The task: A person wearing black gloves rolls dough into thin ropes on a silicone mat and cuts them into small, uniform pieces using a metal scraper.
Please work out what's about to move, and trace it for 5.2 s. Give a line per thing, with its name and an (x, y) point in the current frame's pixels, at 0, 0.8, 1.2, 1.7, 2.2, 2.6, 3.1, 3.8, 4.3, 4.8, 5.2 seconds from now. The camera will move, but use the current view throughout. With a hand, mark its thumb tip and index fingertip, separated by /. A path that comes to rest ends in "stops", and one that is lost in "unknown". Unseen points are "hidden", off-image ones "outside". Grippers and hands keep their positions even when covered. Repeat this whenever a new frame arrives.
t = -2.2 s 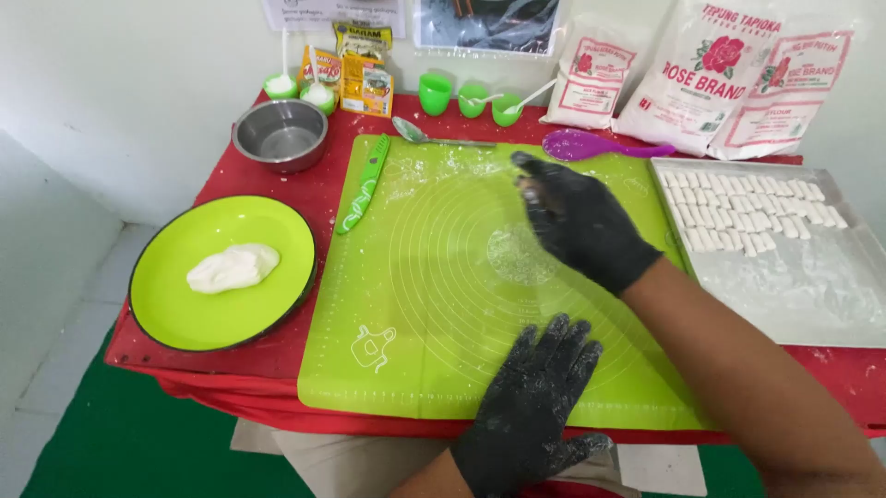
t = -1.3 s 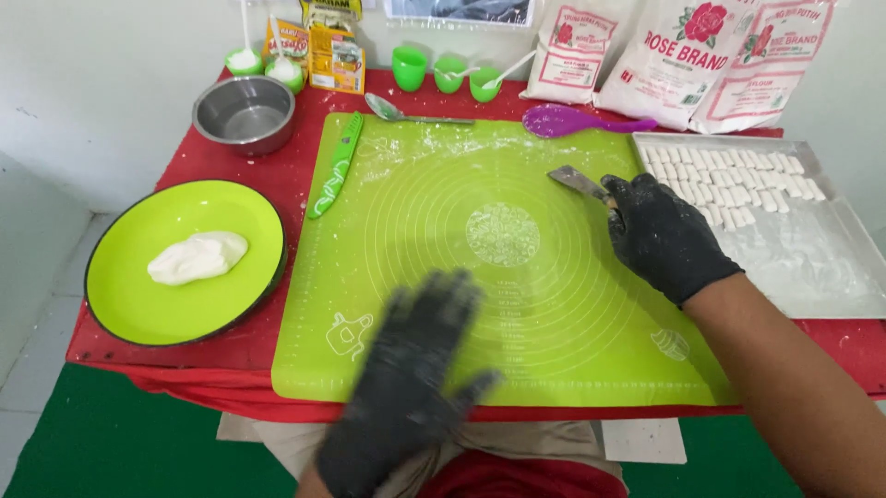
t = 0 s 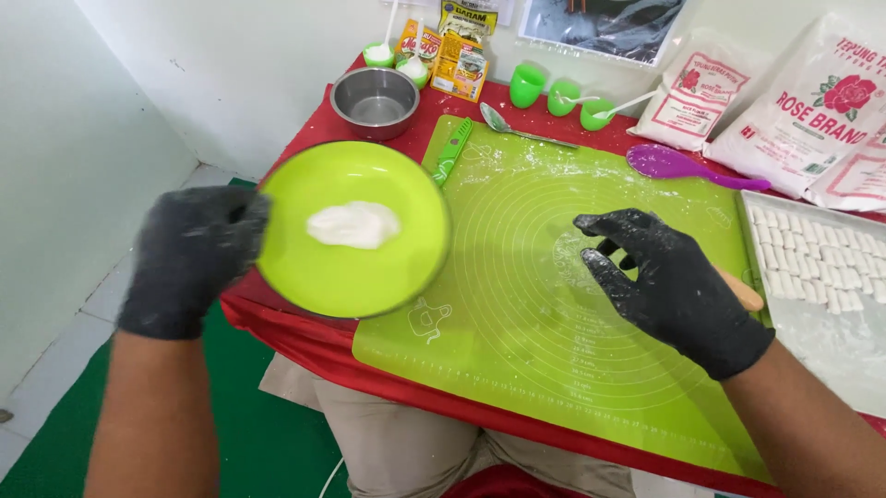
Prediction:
green plate with black rim: (353, 228) (521, 250) stops
large lump of white dough: (353, 225) (520, 243) (519, 242) (524, 248) (528, 249) (529, 250) (529, 250) (525, 254) (533, 246) stops
small piece of white dough: hidden hidden hidden hidden hidden hidden (565, 261) (557, 260) (566, 230) (567, 212) (569, 222)
left hand: (260, 199)/(258, 219) (477, 191)/(464, 187) (540, 260)/(545, 225) (542, 268)/(541, 242) (540, 262)/(545, 239) (537, 260)/(542, 237) (534, 265)/(543, 240) (539, 270)/(541, 239) (563, 250)/(569, 204) (558, 224)/(557, 198) (554, 221)/(557, 203)
right hand: (587, 257)/(578, 225) (540, 261)/(542, 231) (548, 256)/(542, 242) (545, 267)/(534, 246) (555, 258)/(540, 245) (551, 262)/(541, 250) (561, 265)/(552, 261) (548, 262)/(543, 246) (563, 242)/(564, 212) (566, 232)/(572, 202) (560, 234)/(567, 202)

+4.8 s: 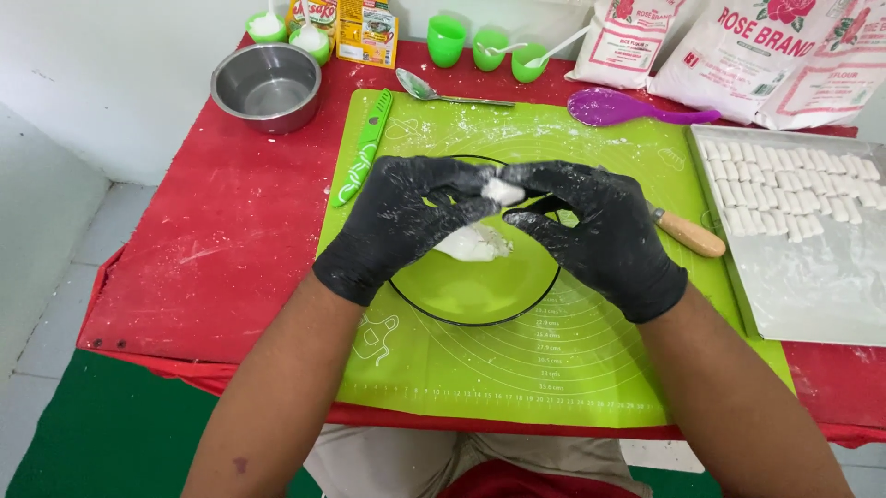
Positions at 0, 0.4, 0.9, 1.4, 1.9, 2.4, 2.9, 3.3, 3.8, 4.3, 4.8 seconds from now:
small piece of white dough: (503, 191) (506, 202) (497, 201) (486, 204) (549, 170) (520, 200) (523, 198) (520, 200) (508, 204) (496, 202) (490, 200)
left hand: (494, 206)/(489, 175) (490, 203)/(490, 181) (496, 211)/(489, 178) (493, 216)/(487, 192) (494, 196)/(503, 173) (459, 174)/(470, 148) (408, 175)/(408, 164) (398, 177)/(404, 169) (396, 178)/(402, 172) (398, 177)/(403, 169) (470, 195)/(468, 158)
right hand: (506, 213)/(506, 177) (498, 218)/(499, 180) (505, 219)/(503, 191) (506, 227)/(501, 206) (534, 170)/(534, 154) (508, 203)/(507, 183) (516, 203)/(515, 186) (514, 196)/(501, 179) (500, 208)/(489, 192) (494, 210)/(479, 196) (482, 233)/(486, 176)

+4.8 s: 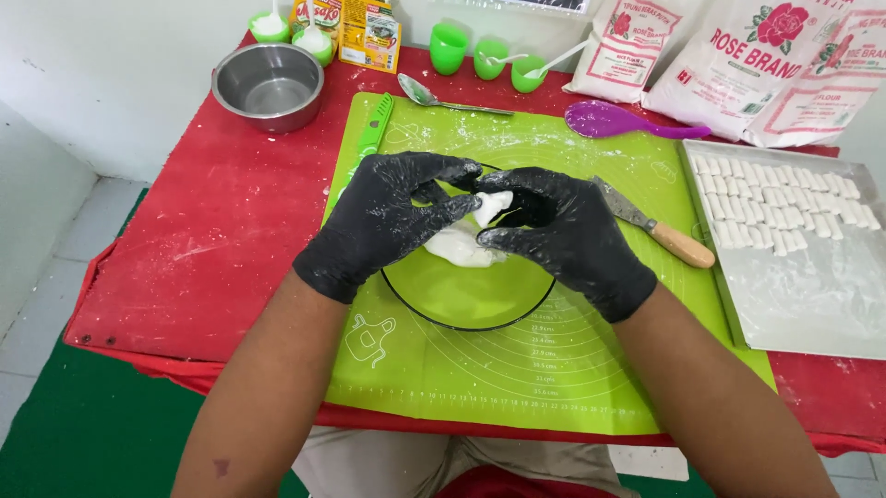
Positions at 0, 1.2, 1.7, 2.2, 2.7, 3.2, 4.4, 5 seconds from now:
green plate with black rim: (467, 246) (467, 246) (467, 246) (467, 246) (467, 246) (467, 246) (447, 223) (350, 224)
large lump of white dough: (462, 246) (462, 246) (462, 246) (462, 246) (462, 246) (462, 246) (444, 223) (354, 221)
small piece of white dough: (491, 206) (494, 197) (522, 191) (524, 192) (543, 198) hidden hidden hidden
left hand: (473, 200)/(471, 164) (478, 207)/(472, 171) (481, 209)/(476, 173) (456, 189)/(459, 179) (454, 189)/(461, 173) (440, 171)/(445, 154) (381, 161)/(387, 150) (278, 153)/(285, 139)
right hand: (483, 238)/(488, 182) (497, 206)/(499, 180) (510, 190)/(509, 172) (524, 186)/(511, 179) (534, 197)/(512, 190) (553, 177)/(547, 215) (567, 156)/(565, 223) (600, 139)/(583, 174)

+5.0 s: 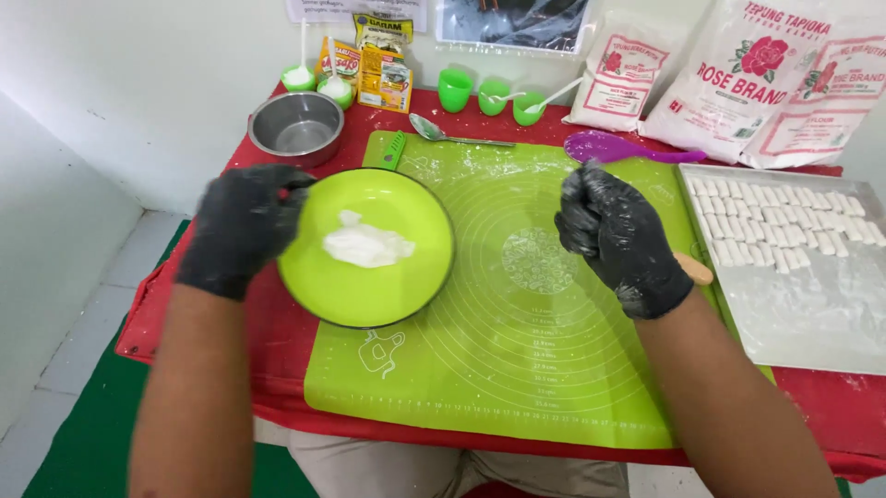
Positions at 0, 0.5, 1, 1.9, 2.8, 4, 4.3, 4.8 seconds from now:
green plate with black rim: (364, 248) (308, 250) (264, 251) stops
large lump of white dough: (367, 245) (316, 247) (276, 249) stops
left hand: (301, 187)/(307, 175) (255, 198)/(261, 184) (548, 147)/(556, 99) (529, 186)/(566, 169) (542, 172)/(559, 161) (436, 133)/(448, 129) (358, 140)/(352, 125) (534, 190)/(538, 161)
right hand: (588, 166)/(573, 198) (551, 205)/(531, 192) (608, 151)/(603, 206) (466, 264)/(458, 207) (531, 192)/(549, 147) (536, 221)/(544, 190) (536, 220)/(544, 191) (545, 219)/(541, 197)

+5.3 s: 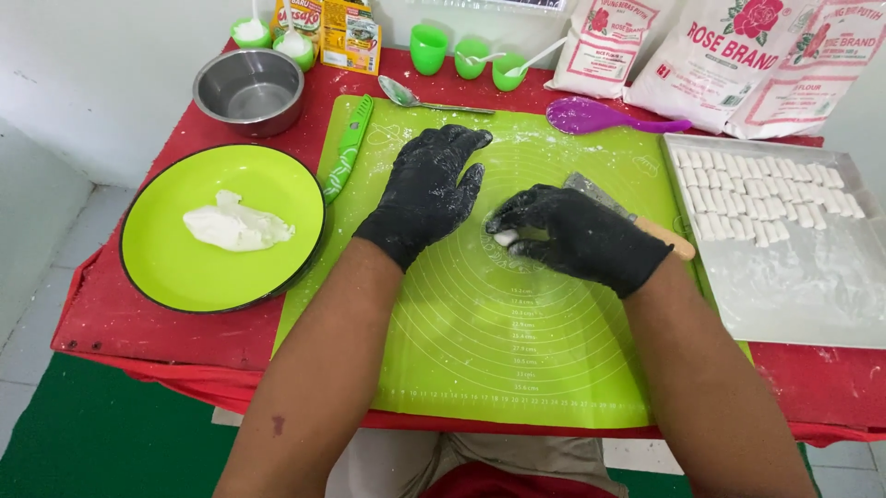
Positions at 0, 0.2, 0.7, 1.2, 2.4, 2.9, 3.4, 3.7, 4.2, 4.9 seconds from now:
small piece of white dough: (505, 237) (508, 222) (508, 226) (528, 250) hidden hidden (471, 205) (495, 227) (542, 271) (468, 204)
left hand: (477, 167)/(492, 138) (480, 168)/(494, 141) (507, 257)/(479, 189) (499, 321)/(446, 235) (499, 326)/(439, 235) (494, 324)/(436, 235) (499, 326)/(425, 235) stops
right hand: (499, 247)/(490, 230) (499, 230)/(501, 215) (518, 255)/(507, 193) (545, 320)/(527, 261) (502, 300)/(484, 236) (529, 320)/(512, 244) (396, 127)/(368, 91) (471, 267)/(450, 205) (563, 324)/(556, 243) (407, 156)/(383, 102)

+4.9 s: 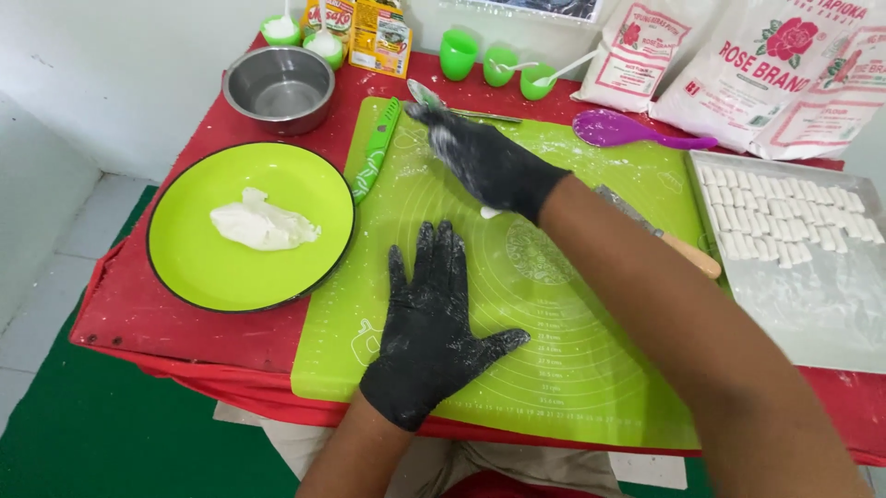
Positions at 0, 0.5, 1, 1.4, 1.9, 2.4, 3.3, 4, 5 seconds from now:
small piece of white dough: (491, 210) (541, 256) (532, 259) (570, 249) (481, 156) (488, 157) (303, 50) (289, 99) (492, 131)
right hand: (435, 160)/(412, 105) (583, 284)/(586, 233) (525, 274)/(517, 242) (565, 255)/(555, 224) (487, 155)/(467, 154) (487, 157)/(458, 158) (307, 70)/(289, 37) (293, 94)/(271, 92) (493, 119)/(467, 157)

